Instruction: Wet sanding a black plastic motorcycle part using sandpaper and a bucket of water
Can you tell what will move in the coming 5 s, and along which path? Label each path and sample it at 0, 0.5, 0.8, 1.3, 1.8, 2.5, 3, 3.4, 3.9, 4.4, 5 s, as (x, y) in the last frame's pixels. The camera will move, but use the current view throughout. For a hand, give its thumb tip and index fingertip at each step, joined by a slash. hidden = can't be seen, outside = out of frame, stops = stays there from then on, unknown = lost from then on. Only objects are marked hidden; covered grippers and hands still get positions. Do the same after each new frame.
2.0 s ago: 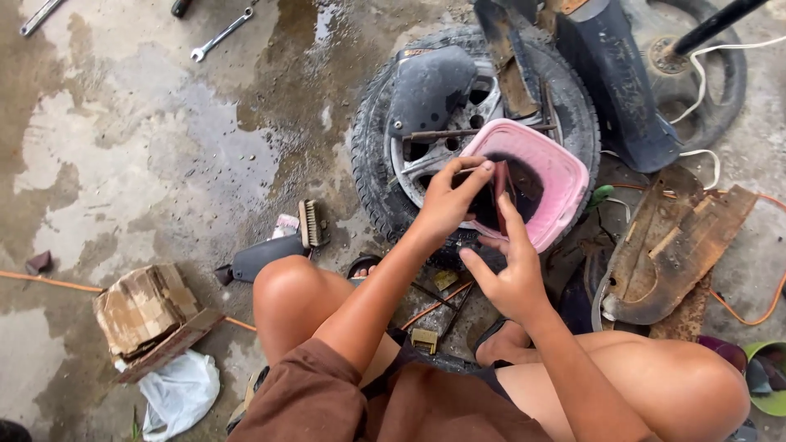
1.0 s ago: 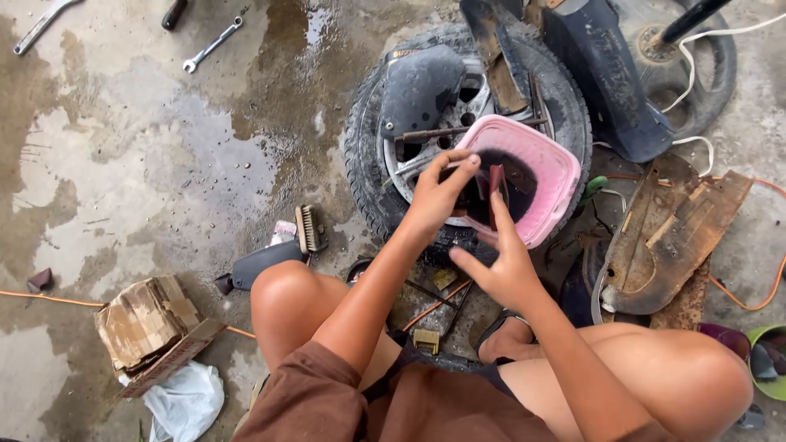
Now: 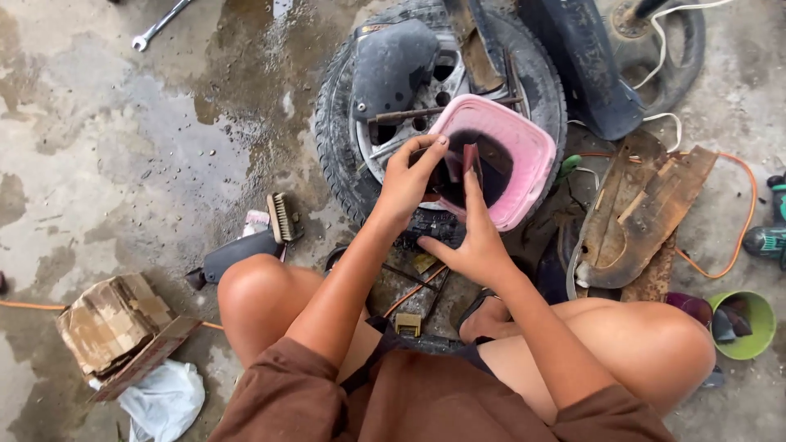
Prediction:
folded reddish-brown sandpaper: (470, 161) (471, 162) (511, 165) (511, 170) (468, 179) (459, 161) (440, 160) (421, 175) (433, 163) (449, 158) (440, 173)
left hand: (449, 139)/(446, 143) (449, 154)/(442, 155) (408, 164)/(418, 157) (398, 177)/(412, 167) (423, 170)/(428, 166) (412, 154)/(427, 161) (405, 159)/(425, 161) (403, 156)/(427, 163) (399, 154)/(423, 162) (400, 150)/(427, 157) (403, 152)/(431, 156)
right hand: (418, 242)/(466, 165) (428, 231)/(466, 168) (494, 199)/(523, 153) (504, 188)/(515, 180) (459, 203)/(468, 193) (437, 217)/(452, 170) (427, 225)/(432, 168) (409, 235)/(418, 197) (428, 221)/(428, 164) (426, 230)/(440, 165) (412, 250)/(428, 175)

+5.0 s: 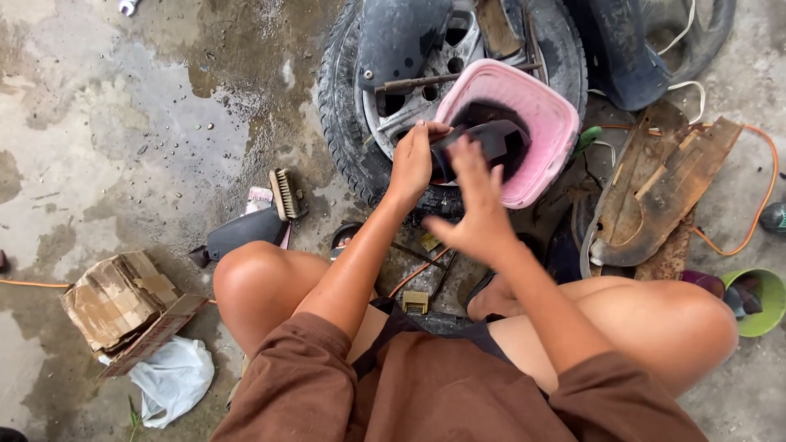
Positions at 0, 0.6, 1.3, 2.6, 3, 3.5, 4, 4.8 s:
folded reddish-brown sandpaper: (459, 144) (449, 151) (471, 143) (468, 139) (453, 146) (453, 140) (485, 134) (468, 137)
right hand: (427, 227)/(447, 146) (419, 237)/(440, 155) (435, 222)/(463, 142) (433, 220)/(458, 142) (411, 231)/(445, 150) (435, 204)/(446, 149) (451, 178)/(473, 134) (429, 198)/(457, 137)

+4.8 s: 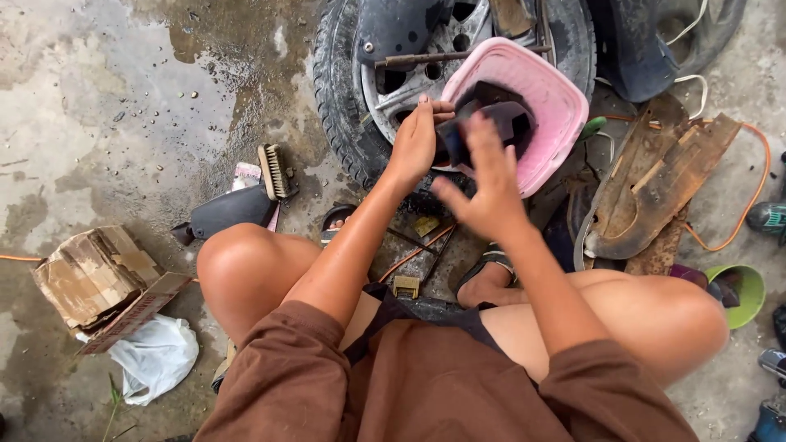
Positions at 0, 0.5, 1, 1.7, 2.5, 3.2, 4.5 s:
folded reddish-brown sandpaper: (474, 122) (447, 132) (475, 118) (449, 138) (460, 129) (484, 115) (462, 130)
left hand: (422, 97)/(453, 105) (418, 82)/(451, 93) (413, 79)/(467, 99) (406, 81)/(455, 105) (410, 80)/(465, 106) (410, 77)/(466, 104) (429, 79)/(468, 113)
right hand: (429, 185)/(462, 121) (411, 218)/(436, 142) (432, 181)/(463, 116) (411, 229)/(438, 143) (410, 232)/(450, 135) (435, 192)/(476, 119) (418, 214)/(457, 138)

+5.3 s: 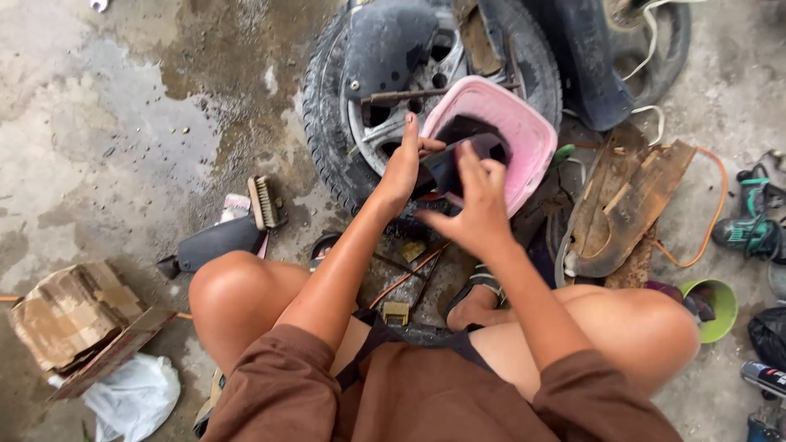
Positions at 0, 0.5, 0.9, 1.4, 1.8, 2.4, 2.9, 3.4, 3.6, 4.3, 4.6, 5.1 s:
folded reddish-brown sandpaper: (464, 150) (440, 160) (460, 155) (462, 156) (440, 166) (450, 163) (469, 153) (452, 159) (437, 169) (485, 152) (504, 156) (492, 148)
left hand: (414, 114)/(449, 143) (416, 118)/(442, 144) (418, 115)/(448, 144) (420, 116)/(454, 144) (419, 118)/(450, 143) (414, 120)/(447, 144) (423, 119)/(454, 143) (415, 120)/(448, 145) (419, 118)/(457, 147) (446, 124)/(465, 142) (464, 145)/(453, 131) (442, 174)/(432, 129)
right hand: (422, 221)/(458, 152) (408, 232)/(438, 157) (419, 223)/(455, 154) (422, 220)/(460, 152) (403, 237)/(442, 164) (401, 235)/(445, 162) (420, 216)/(465, 150) (414, 229)/(448, 160) (397, 248)/(428, 176) (438, 199)/(480, 147) (475, 174)/(500, 150) (485, 174)/(486, 164)

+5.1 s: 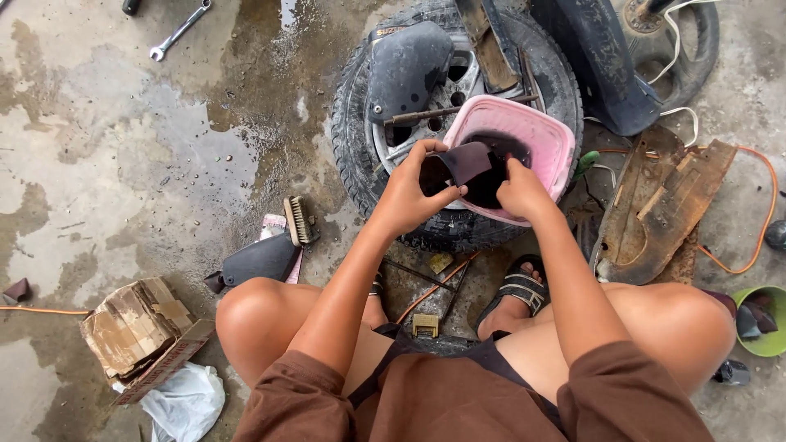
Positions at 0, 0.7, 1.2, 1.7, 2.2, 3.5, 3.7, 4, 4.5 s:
black plastic motorcycle part: (456, 166) (471, 171) (476, 172) (474, 173) (476, 175) (468, 178) stops
folded reddish-brown sandpaper: (510, 158) (458, 181) (464, 186) (476, 180) (480, 176) (475, 164) (462, 171) (473, 167) (474, 167)
left hand: (457, 185)/(446, 144) (443, 188)/(451, 169) (445, 187)/(453, 172) (444, 189)/(449, 175) (449, 191)/(454, 175) (448, 190)/(451, 176) (439, 190)/(442, 178) stops
right hand: (503, 183)/(505, 174) (440, 238)/(455, 183) (453, 219)/(459, 190) (478, 195)/(469, 183) (485, 186)/(474, 178) (479, 186)/(472, 168) (467, 195)/(453, 173) (467, 194)/(463, 167) (455, 209)/(466, 169)

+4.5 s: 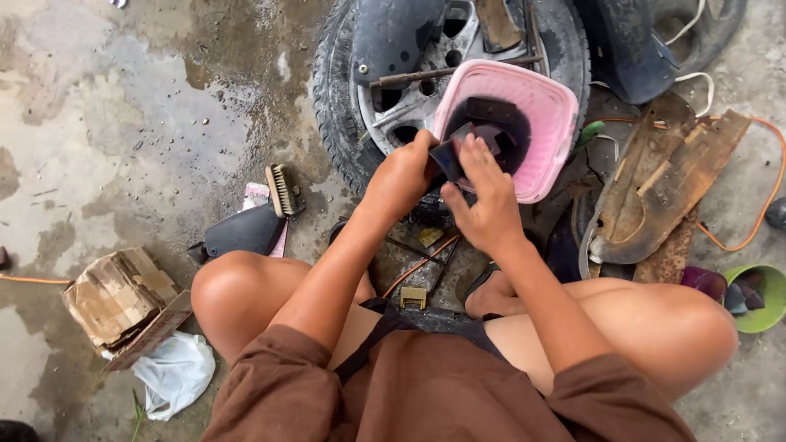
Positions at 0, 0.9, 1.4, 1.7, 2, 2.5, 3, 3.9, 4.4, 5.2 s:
black plastic motorcycle part: (459, 151) (477, 150) (461, 156) (473, 152) (474, 151) (476, 150) (471, 152) (473, 152) (475, 151) (467, 152)
folded reddish-brown sandpaper: (464, 144) (452, 152) (462, 152) (439, 167) (441, 161) (452, 164) (453, 168) (459, 169) (457, 166) (506, 137)
left hand: (433, 164)/(432, 151) (430, 168)/(437, 150) (428, 169)/(448, 142) stops
right hand: (442, 190)/(456, 145) (426, 229)/(442, 164) (437, 203)/(459, 173) (416, 236)/(431, 182) (415, 230)/(435, 169) (416, 227)/(441, 166) (412, 235)/(441, 170) (420, 238)/(447, 170) (414, 230)/(443, 165) (452, 183)/(505, 129)

